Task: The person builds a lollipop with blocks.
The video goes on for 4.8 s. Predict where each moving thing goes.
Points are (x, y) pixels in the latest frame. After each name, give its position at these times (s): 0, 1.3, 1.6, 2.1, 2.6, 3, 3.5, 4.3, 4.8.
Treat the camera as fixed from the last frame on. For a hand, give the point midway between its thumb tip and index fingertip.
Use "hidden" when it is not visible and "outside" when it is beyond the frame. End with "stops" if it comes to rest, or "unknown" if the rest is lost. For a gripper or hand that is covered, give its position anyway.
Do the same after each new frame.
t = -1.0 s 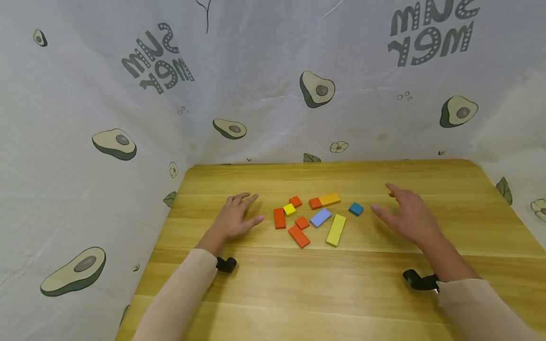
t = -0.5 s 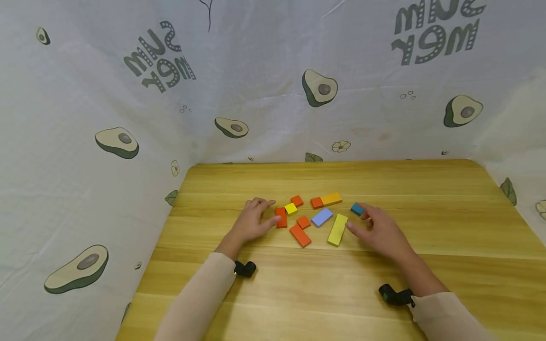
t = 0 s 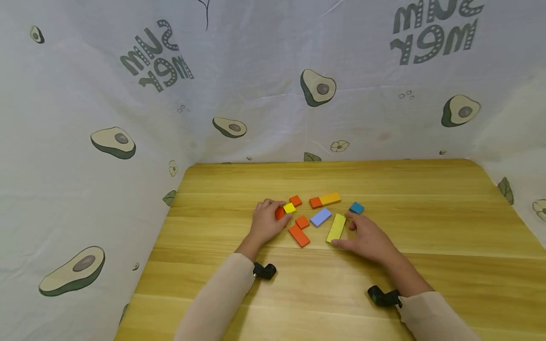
long pale yellow block: (336, 228) (323, 251) (316, 260) (309, 256) (301, 244) (302, 244) (306, 252) stops
small yellow square block: (289, 207) (289, 208) (289, 208) (288, 207) (289, 208) (291, 212) (299, 222) (305, 225) (304, 226)
orange-red rectangular block: (299, 236) (299, 236) (299, 236) (294, 232) (287, 229) stops
left hand: (299, 209) (298, 210) (298, 210) (297, 209) (298, 211) (301, 214) (309, 225) stops
right hand: (349, 229) (335, 254) (327, 264) (320, 259) (312, 245) (312, 246) (317, 253) stops

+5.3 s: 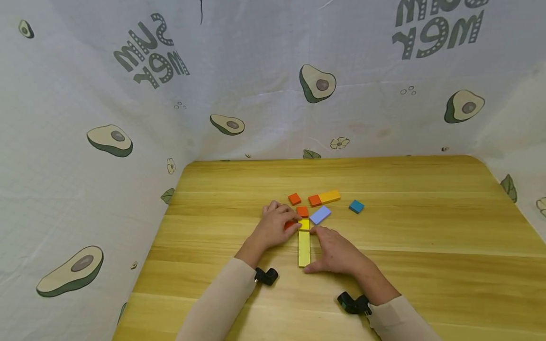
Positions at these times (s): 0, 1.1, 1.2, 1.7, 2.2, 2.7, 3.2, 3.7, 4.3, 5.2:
lavender rectangular block: (320, 215) (320, 215) (320, 215) (320, 215) (320, 215) (321, 215) (319, 215) (307, 219) stops
left hand: (311, 223) (318, 238) (317, 238) (317, 239) stops
right hand: (317, 253) (318, 254) (318, 254) (319, 252) (325, 237) (336, 213) (338, 216) (325, 219) (323, 221) (322, 222)

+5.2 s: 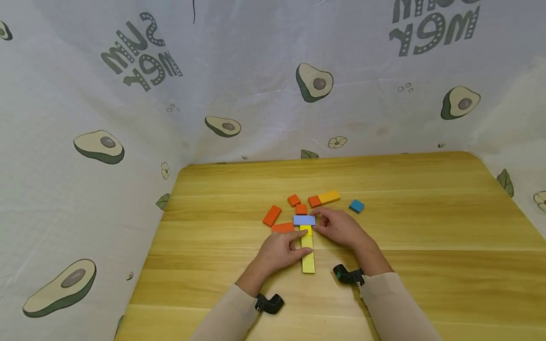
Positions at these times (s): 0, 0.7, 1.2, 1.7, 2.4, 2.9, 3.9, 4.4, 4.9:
right hand: (323, 223) (323, 223) (323, 224) (322, 223) (318, 211) (315, 209) (313, 211) (311, 201) (306, 197)

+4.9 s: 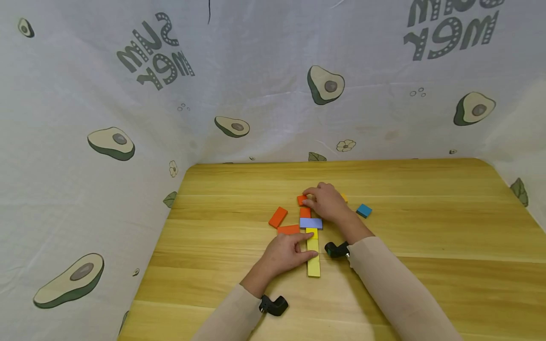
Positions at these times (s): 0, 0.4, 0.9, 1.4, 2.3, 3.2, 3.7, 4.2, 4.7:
small red square block: (302, 200) (306, 198) (309, 197) (316, 212) stops
right hand: (313, 200) (318, 199) (322, 199) (329, 213) (330, 211) (329, 212) (329, 212) (337, 206) (350, 200)

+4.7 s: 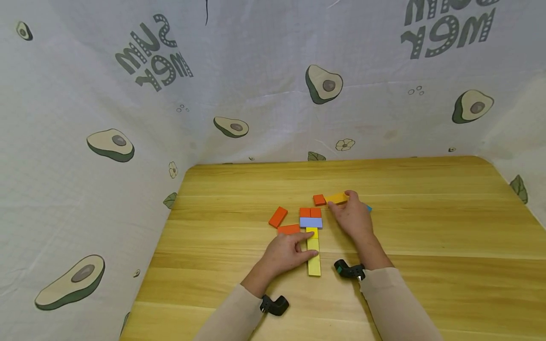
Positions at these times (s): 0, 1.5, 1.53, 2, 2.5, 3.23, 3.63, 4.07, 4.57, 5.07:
amber rectangular block: (337, 199) (332, 210) (332, 210) (329, 208) stops
left hand: (327, 246) (327, 246) (327, 247) (327, 246) (327, 246) (327, 247) (326, 246) (306, 234) (297, 238) (299, 238)
right hand: (350, 199) (345, 210) (345, 210) (343, 208) stops

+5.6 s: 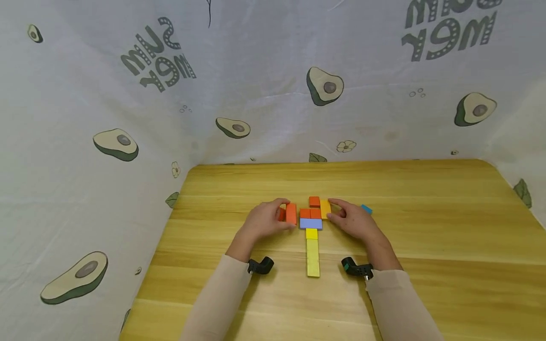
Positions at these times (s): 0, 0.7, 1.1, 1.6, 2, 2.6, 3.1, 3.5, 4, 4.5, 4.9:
right hand: (339, 208) (339, 208) (339, 208) (339, 208) (339, 208) (339, 208) (339, 207) (361, 198) (377, 205) (376, 215) (372, 215)

